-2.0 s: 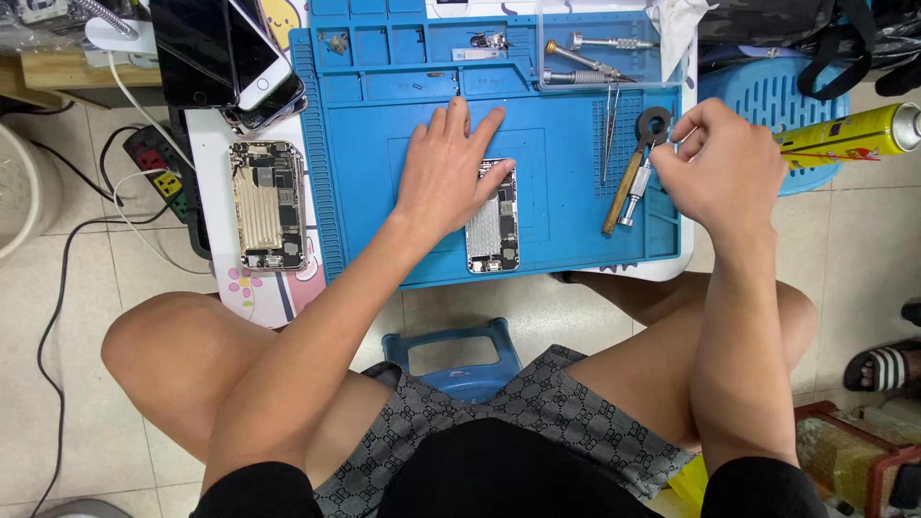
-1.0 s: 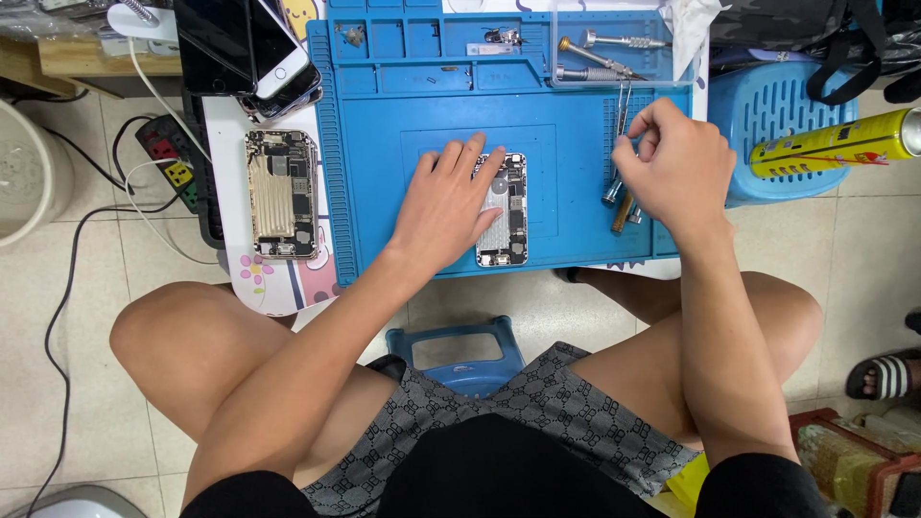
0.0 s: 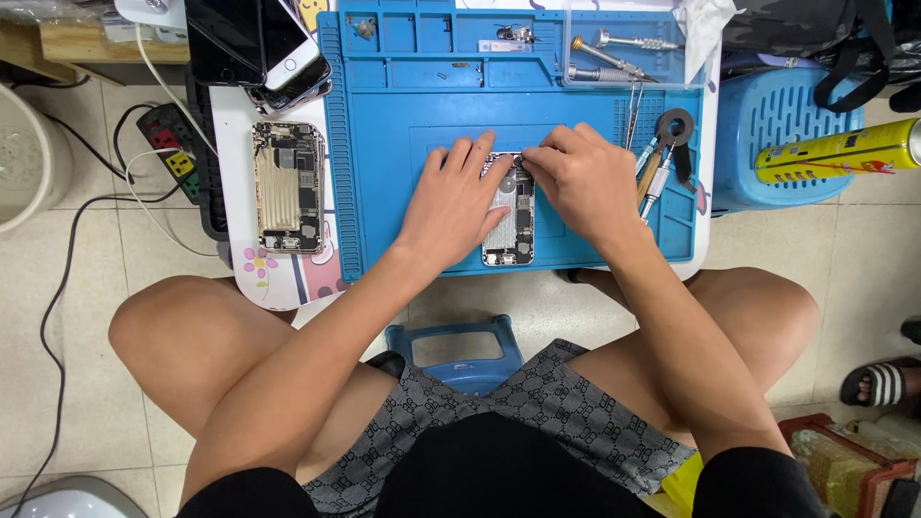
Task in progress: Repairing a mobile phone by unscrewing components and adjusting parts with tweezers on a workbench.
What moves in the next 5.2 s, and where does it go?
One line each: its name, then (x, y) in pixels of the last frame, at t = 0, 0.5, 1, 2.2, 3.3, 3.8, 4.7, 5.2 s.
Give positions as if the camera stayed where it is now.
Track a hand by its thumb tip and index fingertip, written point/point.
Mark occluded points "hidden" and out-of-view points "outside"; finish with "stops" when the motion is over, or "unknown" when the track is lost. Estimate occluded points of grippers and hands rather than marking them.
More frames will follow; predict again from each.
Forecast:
tiny silver square phone part: (524, 158) (524, 159) hidden (538, 104) (537, 102) stops
right hand: (533, 154)/(531, 159) (530, 158)/(537, 160) (552, 109)/(553, 107) (543, 105)/(545, 104) (547, 106)/(549, 101) (543, 100)/(549, 101) (540, 95)/(547, 97) (541, 96)/(545, 95)

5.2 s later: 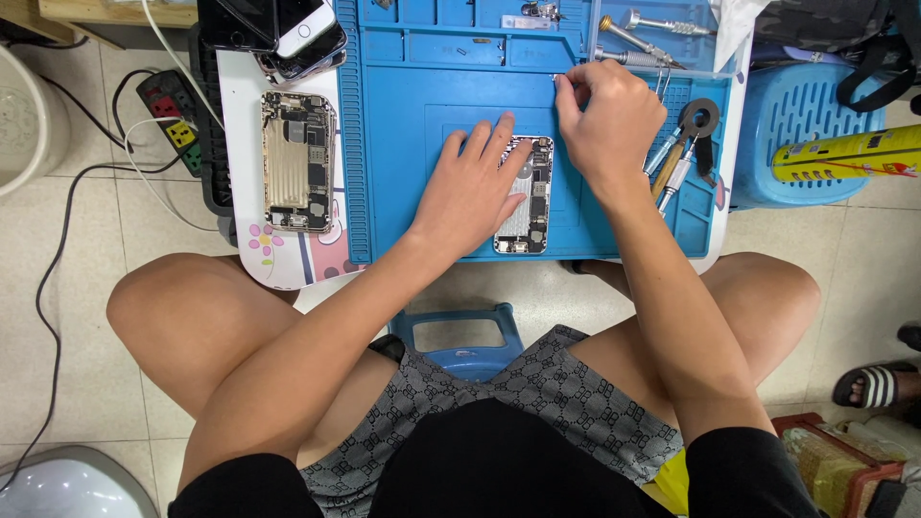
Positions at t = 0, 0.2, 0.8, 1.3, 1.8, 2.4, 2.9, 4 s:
metal tweezers: (663, 83) (663, 83) (664, 86) (686, 88) (593, 154) (581, 166) (578, 167) (565, 172)
left hand: (522, 190)/(520, 135) (522, 191)/(520, 135) (523, 184)/(537, 131) (528, 187)/(536, 131) (526, 190)/(539, 138) stops
right hand: (566, 76)/(571, 75) (567, 75)/(572, 76) (649, 78)/(680, 76) (666, 67)/(667, 80) (586, 159)/(579, 151) (564, 159)/(563, 162) (562, 163)/(562, 165) (552, 167)/(555, 166)

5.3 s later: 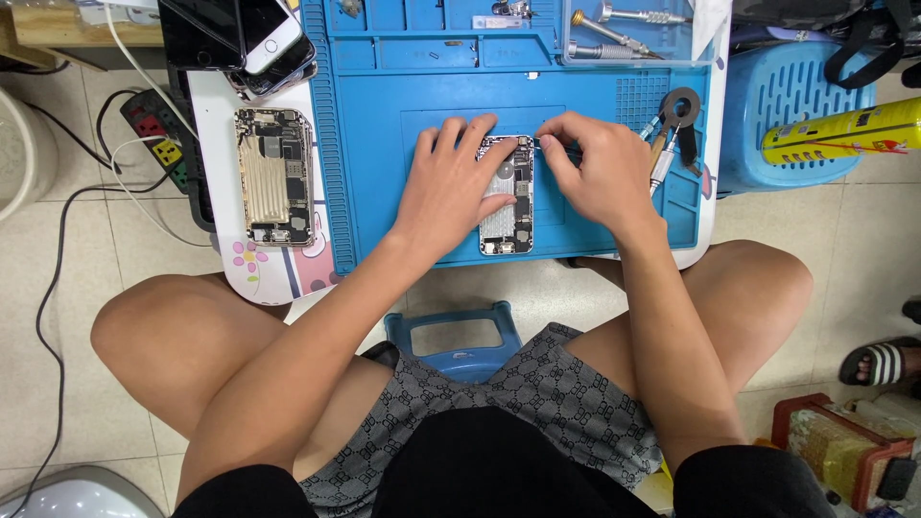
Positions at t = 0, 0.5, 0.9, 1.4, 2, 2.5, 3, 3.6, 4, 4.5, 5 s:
left hand: (507, 196)/(510, 144) (508, 196)/(510, 144) (507, 195)/(509, 143) (507, 196)/(511, 138) (507, 195)/(508, 143) (506, 196)/(506, 142) (507, 196)/(508, 142) (507, 196)/(507, 142) (520, 190)/(509, 122) (517, 152)/(517, 132) (513, 155)/(516, 140)
right hand: (552, 136)/(543, 142) (548, 150)/(543, 139) (544, 148)/(540, 137) (541, 147)/(540, 144) (543, 147)/(539, 140) (541, 147)/(536, 145) (543, 149)/(535, 145) (544, 148)/(535, 145) (543, 150)/(535, 133) (544, 150)/(533, 130) (521, 149)/(520, 150)

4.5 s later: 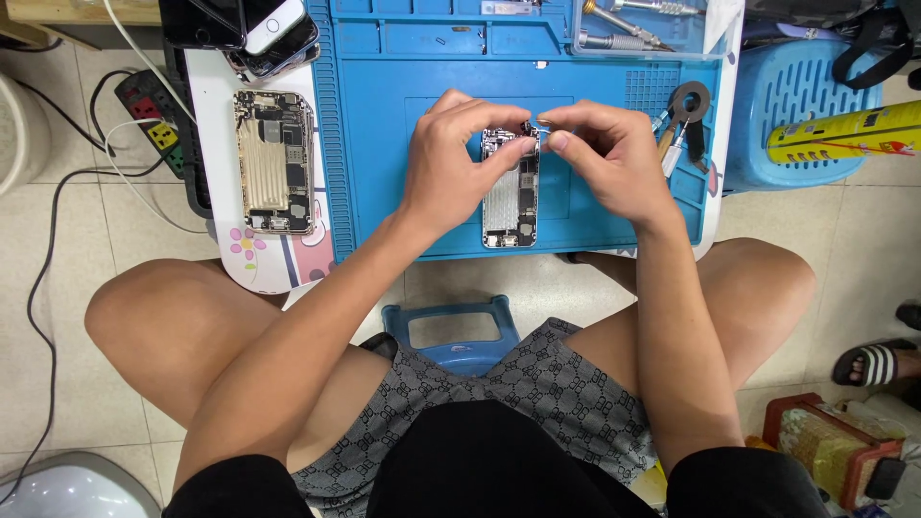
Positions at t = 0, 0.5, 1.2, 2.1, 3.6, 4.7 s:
metal tweezers: (570, 132) (568, 142) (581, 90) (557, 86) (615, 89) (608, 94)
small dark metal phone bracket: (532, 131) (526, 130) (552, 79) (545, 76) stops
left hand: (524, 144)/(525, 123) (519, 147)/(523, 131) (504, 174)/(509, 129) (504, 176)/(507, 132) (504, 179)/(503, 140) (507, 177)/(498, 132)
right hand: (552, 142)/(541, 121) (528, 141)/(527, 142) (559, 86)/(564, 91) (552, 83)/(558, 72) (618, 100)/(622, 90) (649, 80)/(655, 87)

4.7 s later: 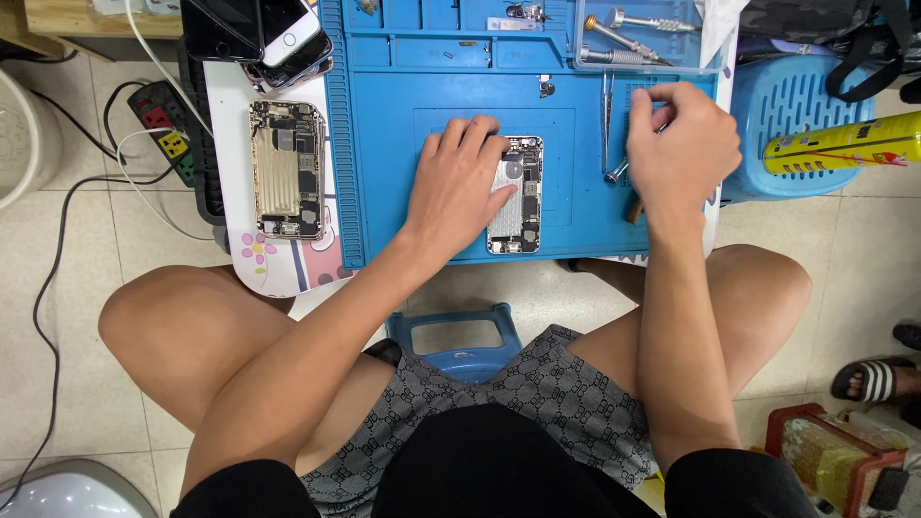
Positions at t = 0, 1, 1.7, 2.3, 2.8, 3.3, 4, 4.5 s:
blue-handled precision screwdriver: (622, 168) (629, 154) (669, 141) (604, 132) (571, 131) (564, 126) (556, 125) (543, 124)
left hand: (510, 185)/(501, 142) (512, 182)/(522, 145) (513, 178)/(517, 133) (509, 185)/(510, 144) (510, 189)/(510, 151) (508, 191)/(512, 148) (508, 190)/(507, 140) (510, 191)/(508, 141)
right hand: (645, 94)/(651, 101) (644, 137)/(662, 148) (669, 148)/(672, 165) (598, 113)/(591, 124) (551, 119)/(561, 126) (542, 117)/(552, 121) (537, 105)/(558, 116) (537, 119)/(536, 104)

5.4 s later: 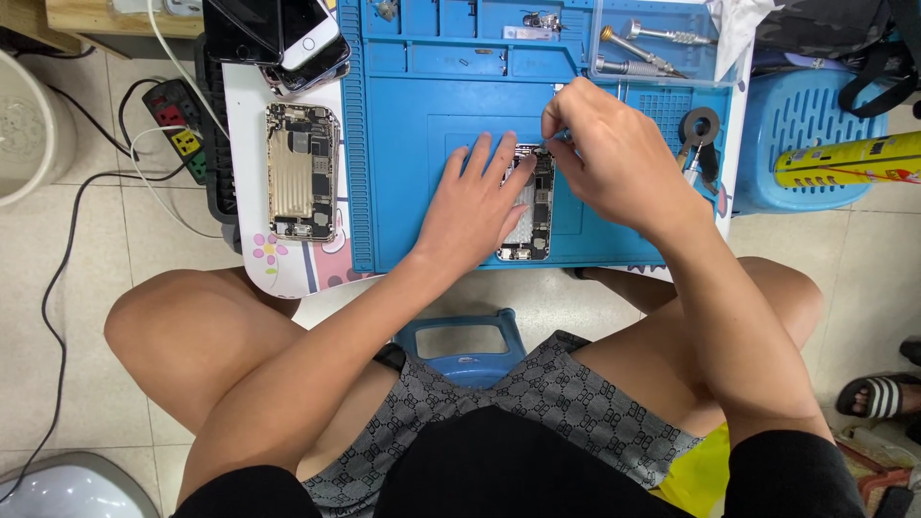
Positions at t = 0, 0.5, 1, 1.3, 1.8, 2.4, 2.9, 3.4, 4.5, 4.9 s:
blue-handled precision screwdriver: (561, 137) (560, 139) (568, 141) (568, 142) (563, 139) (565, 139) (574, 133) (573, 121) (604, 135) (593, 139)
left hand: (523, 203)/(524, 153) (525, 199)/(526, 150) (523, 200)/(525, 148) (522, 200)/(522, 149) (520, 201)/(522, 150) (521, 202)/(521, 152) (519, 200)/(522, 150) (526, 199)/(490, 122) (529, 196)/(496, 123) (526, 194)/(506, 122)
right hand: (559, 140)/(558, 132) (554, 139)/(555, 122) (559, 127)/(566, 121) (555, 126)/(566, 114) (568, 144)/(563, 119) (570, 153)/(563, 122) (570, 135)/(574, 115) (557, 118)/(572, 105) (589, 130)/(604, 127) (575, 132)/(588, 134)

